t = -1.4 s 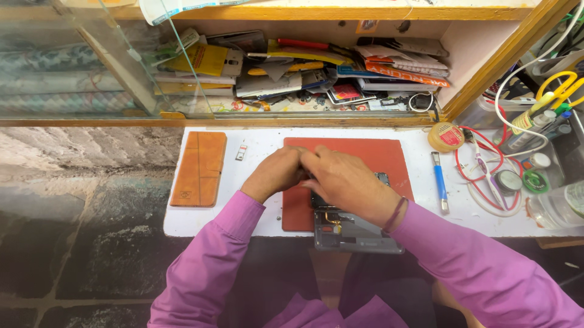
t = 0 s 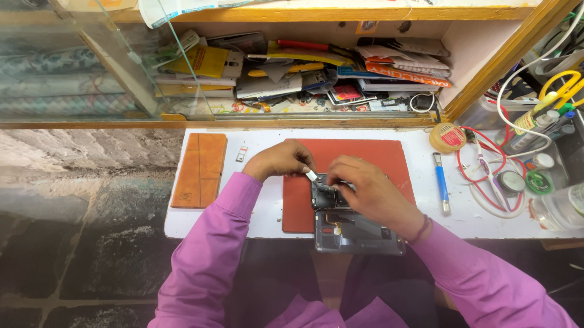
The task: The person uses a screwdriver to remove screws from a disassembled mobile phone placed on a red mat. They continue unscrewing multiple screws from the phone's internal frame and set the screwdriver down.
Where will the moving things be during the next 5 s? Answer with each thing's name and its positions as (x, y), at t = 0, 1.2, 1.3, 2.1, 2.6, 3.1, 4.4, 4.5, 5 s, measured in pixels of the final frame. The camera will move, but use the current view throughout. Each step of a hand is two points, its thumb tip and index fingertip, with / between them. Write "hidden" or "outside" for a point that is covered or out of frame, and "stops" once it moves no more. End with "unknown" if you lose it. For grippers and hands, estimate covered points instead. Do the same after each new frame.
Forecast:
grey precision screwdriver: (332, 188) (403, 172) (404, 172) (408, 176) (393, 182) (394, 183) (431, 206) stops
small silver metal plate: (311, 175) (267, 167) (262, 170) stops
left hand: (307, 171)/(311, 172) (261, 169)/(258, 172) (257, 174)/(255, 178) (355, 207)/(354, 193) (358, 164)/(359, 165) (363, 168)/(363, 170) (320, 207)/(317, 168) stops
right hand: (340, 188)/(333, 182) (404, 176)/(409, 169) (405, 177)/(411, 171) (408, 184)/(415, 172) (392, 191)/(400, 178) (393, 191)/(399, 178) (431, 209)/(440, 197) (431, 210)/(439, 199) (426, 207)/(433, 197)

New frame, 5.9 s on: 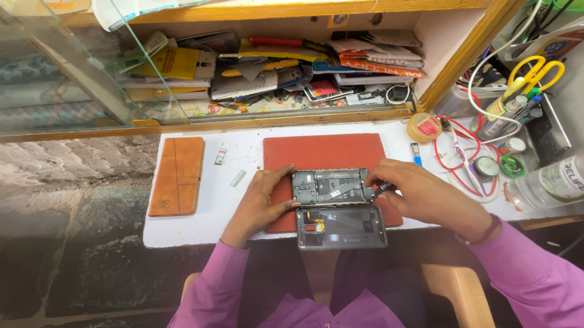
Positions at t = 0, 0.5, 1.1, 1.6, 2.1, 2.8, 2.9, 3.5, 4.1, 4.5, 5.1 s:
grey precision screwdriver: (381, 190) (384, 185) (381, 188) (381, 189) (384, 187) (385, 188) (386, 186) (405, 184) (396, 185) (395, 187) (401, 194)
left hand: (298, 206)/(292, 165) (298, 206)/(291, 165) (297, 205)/(291, 164) (297, 206)/(291, 165) (297, 206)/(290, 165) (297, 207)/(291, 166) (297, 207)/(291, 166) (306, 193)/(301, 172) (350, 185)/(353, 185) (351, 183)/(356, 181) (326, 302)/(332, 285)
right hand: (377, 195)/(372, 182) (374, 188)/(376, 176) (374, 192)/(374, 179) (373, 187)/(379, 173) (376, 192)/(377, 175) (377, 189)/(382, 175) (377, 192)/(381, 175) (404, 193)/(405, 179) (399, 196)/(405, 180) stops

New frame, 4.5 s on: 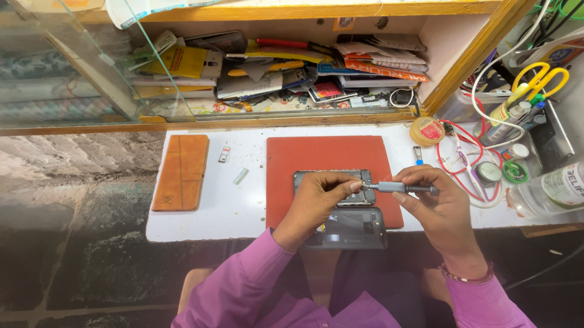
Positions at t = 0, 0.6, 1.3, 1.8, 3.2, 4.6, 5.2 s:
grey precision screwdriver: (399, 188) (404, 195) (401, 194) (379, 186) (382, 185) (387, 184) (402, 188)
left hand: (356, 183)/(361, 181) (329, 298)/(335, 281) (296, 208)/(292, 191) (301, 199)/(298, 171) stops
right hand: (399, 198)/(407, 183) (402, 198)/(407, 183) (396, 197)/(400, 183) (367, 185)/(375, 178) (370, 189)/(369, 179) (373, 191)/(382, 178) (401, 197)/(399, 183)

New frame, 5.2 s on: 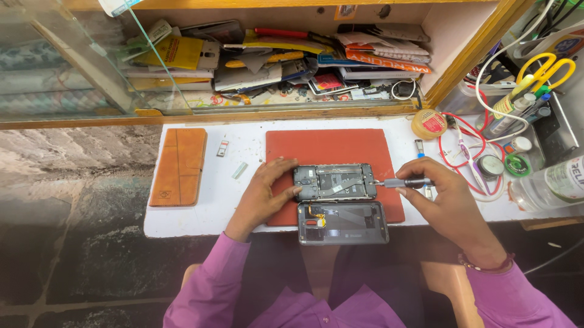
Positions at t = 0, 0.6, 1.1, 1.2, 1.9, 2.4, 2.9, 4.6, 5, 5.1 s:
grey precision screwdriver: (402, 183) (395, 180) (391, 182) (391, 182) (406, 177) (402, 176) (388, 168) (394, 175) (384, 166) (381, 167)
left hand: (300, 190)/(296, 162) (346, 186)/(342, 174) (344, 180)/(344, 180) (347, 181)/(348, 180) (301, 190)/(296, 169) (299, 198)/(294, 166) stops
right hand: (402, 192)/(400, 178) (395, 191)/(403, 178) (392, 193)/(402, 180) (392, 193)/(401, 180) (402, 179)/(410, 166) (397, 178)/(405, 165) (380, 167)/(387, 160) (389, 179)/(392, 171) (373, 168)/(379, 159) (370, 166)/(375, 158)

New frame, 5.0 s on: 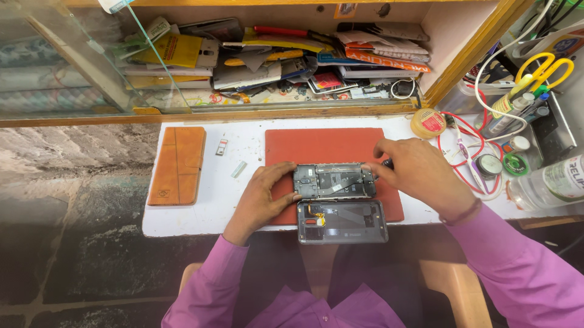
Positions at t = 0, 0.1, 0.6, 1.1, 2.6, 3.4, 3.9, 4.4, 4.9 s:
grey precision screwdriver: (385, 166) (382, 167) (388, 167) (401, 175) (398, 170) (399, 170) (387, 166) stops
right hand: (374, 168)/(380, 159) (370, 166)/(376, 158) (388, 174)/(385, 165) (393, 180)/(397, 169) (395, 176)/(396, 166) (394, 177)/(396, 166) (374, 173)/(382, 160) (379, 172)/(379, 161) (375, 170)/(379, 155)

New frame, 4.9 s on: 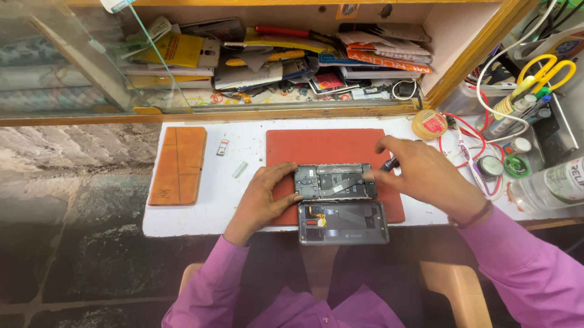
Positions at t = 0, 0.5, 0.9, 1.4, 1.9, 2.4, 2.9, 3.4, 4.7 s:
grey precision screwdriver: (388, 166) (386, 169) (389, 167) (385, 172) (395, 179) (404, 177) (392, 181) (393, 182) (387, 169)
left hand: (299, 198)/(294, 166) (299, 198)/(294, 166) (299, 198)/(294, 165) (299, 199)/(294, 167) (300, 197)/(295, 166) (332, 183)/(332, 172) (348, 179)/(349, 178) (352, 178)/(357, 175) (300, 189)/(296, 167)
right hand: (376, 171)/(381, 156) (373, 170)/(375, 156) (378, 169)/(386, 154) (377, 176)/(380, 159) (399, 186)/(395, 175) (406, 187)/(412, 175) (395, 192)/(400, 179) (394, 192)/(402, 180) (385, 172)/(385, 157)

